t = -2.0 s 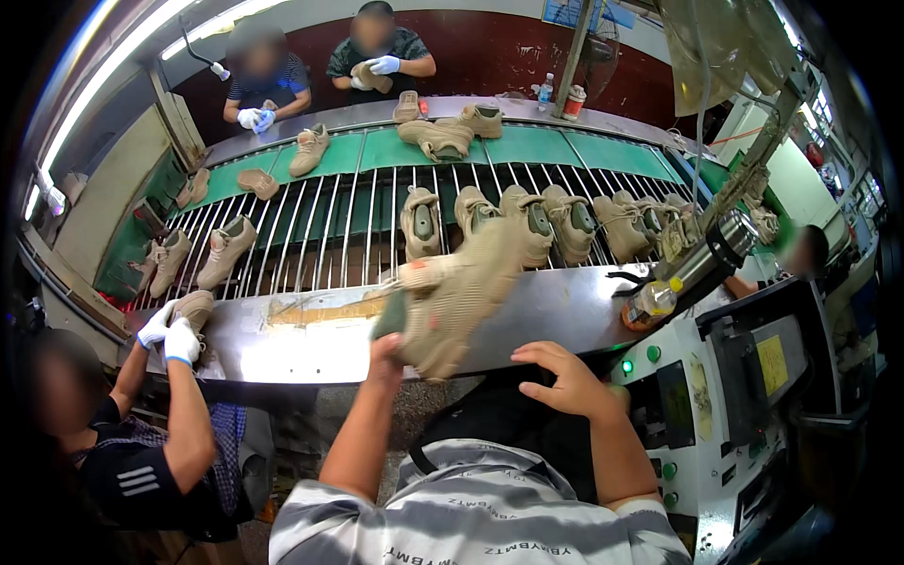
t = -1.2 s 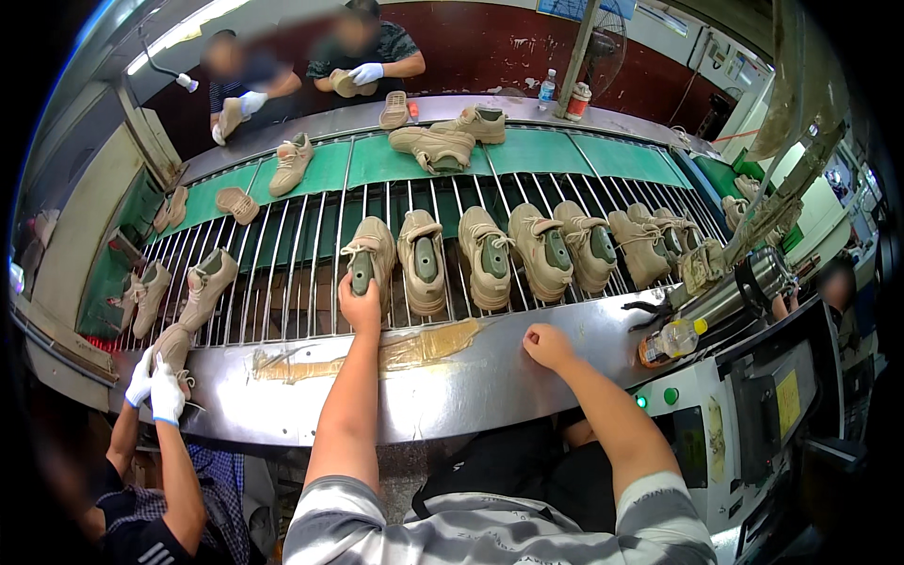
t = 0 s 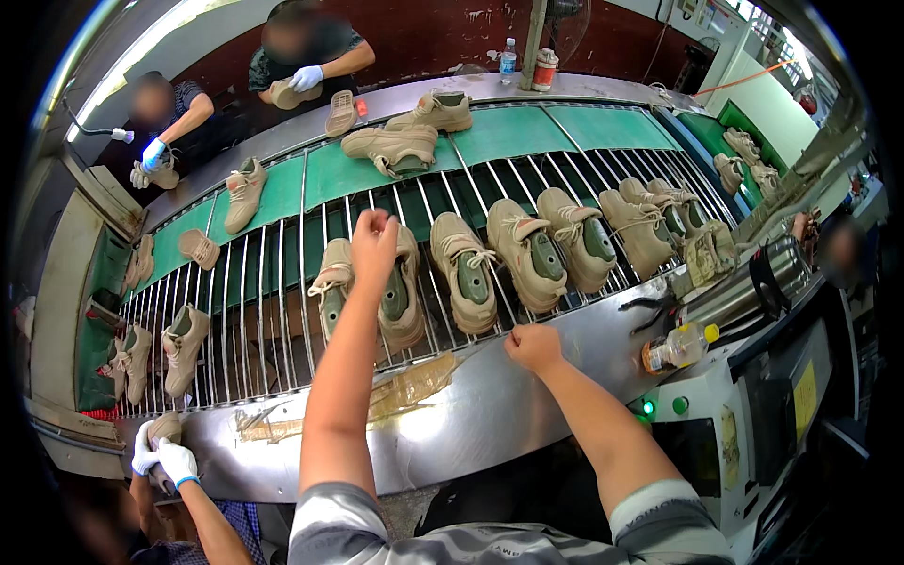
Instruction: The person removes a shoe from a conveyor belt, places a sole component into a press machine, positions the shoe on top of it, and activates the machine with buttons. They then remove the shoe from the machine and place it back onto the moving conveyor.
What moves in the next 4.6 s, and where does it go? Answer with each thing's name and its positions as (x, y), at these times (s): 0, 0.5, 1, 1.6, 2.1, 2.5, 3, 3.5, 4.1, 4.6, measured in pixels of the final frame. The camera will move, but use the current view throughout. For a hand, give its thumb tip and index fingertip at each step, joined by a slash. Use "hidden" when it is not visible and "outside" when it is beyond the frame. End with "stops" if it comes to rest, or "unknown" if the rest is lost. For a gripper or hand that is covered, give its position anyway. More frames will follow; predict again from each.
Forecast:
beige sneaker with green last: (390, 147) (390, 147) (383, 154) (432, 273) outside outside (803, 519) (795, 511) (791, 527) (791, 527)
left hand: (389, 222)/(381, 220) (380, 175)/(367, 185) (371, 174)/(367, 181) (374, 247)/(381, 259) outside (641, 557)/(628, 553) (545, 452)/(531, 464) (583, 474)/(568, 480) (665, 536)/(655, 534) (437, 441)/(434, 445)
right hand: (509, 339)/(517, 342) (502, 347)/(510, 350) (501, 344)/(510, 350) (495, 335)/(502, 339) (588, 512)/(535, 532) (682, 564)/(668, 540) (802, 517)/(813, 514) (786, 510)/(790, 512) outside (751, 437)/(767, 428)

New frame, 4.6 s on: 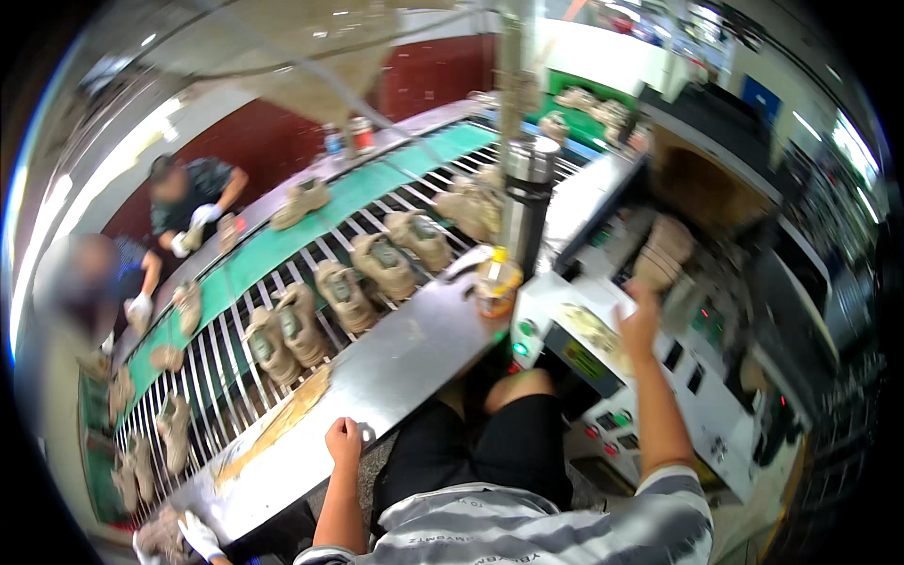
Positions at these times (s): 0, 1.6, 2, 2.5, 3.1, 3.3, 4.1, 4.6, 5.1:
beige sneaker with green last: (661, 256) (253, 456) (243, 375) stops
left hand: (353, 418)/(355, 424) (272, 483)/(250, 476) (255, 388)/(234, 389) (294, 425)/(291, 421) (292, 427)/(289, 425) (293, 431)/(290, 429) (282, 238)/(284, 239) (303, 195)/(287, 197) (306, 211)/(304, 219)
right hand: (624, 306)/(634, 289) (453, 418)/(449, 400) (598, 458)/(599, 452) (621, 481)/(623, 478) (552, 436)/(551, 432) (492, 417)/(491, 411) (414, 315)/(418, 313) (400, 321)/(401, 316) (401, 321)/(402, 318)

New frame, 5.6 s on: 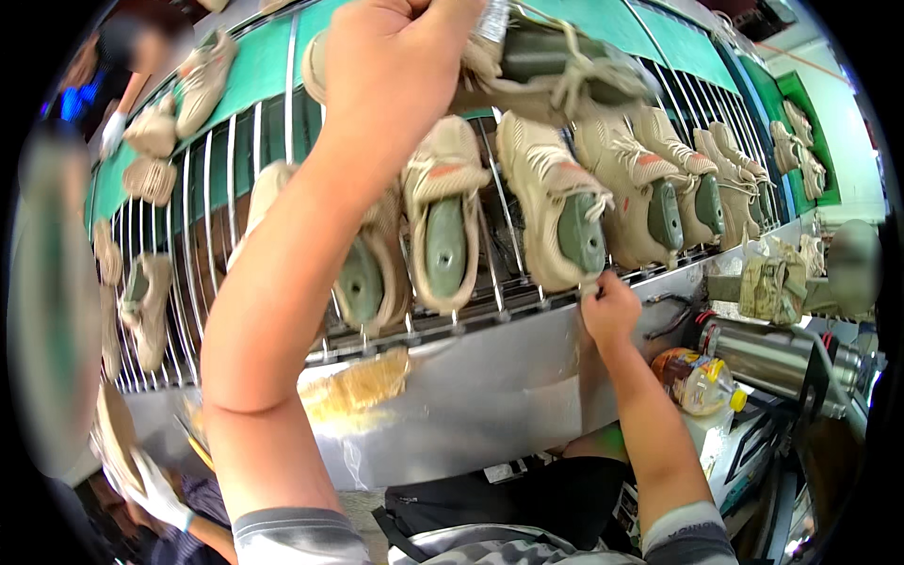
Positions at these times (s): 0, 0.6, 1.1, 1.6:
beige sneaker with green last: (508, 68) outside outside (751, 476)
left hand: outside/(483, 28) outside outside (645, 395)/(637, 399)
right hand: (589, 286)/(597, 289) (545, 559)/(506, 563) outside/(648, 558) (759, 493)/(766, 475)

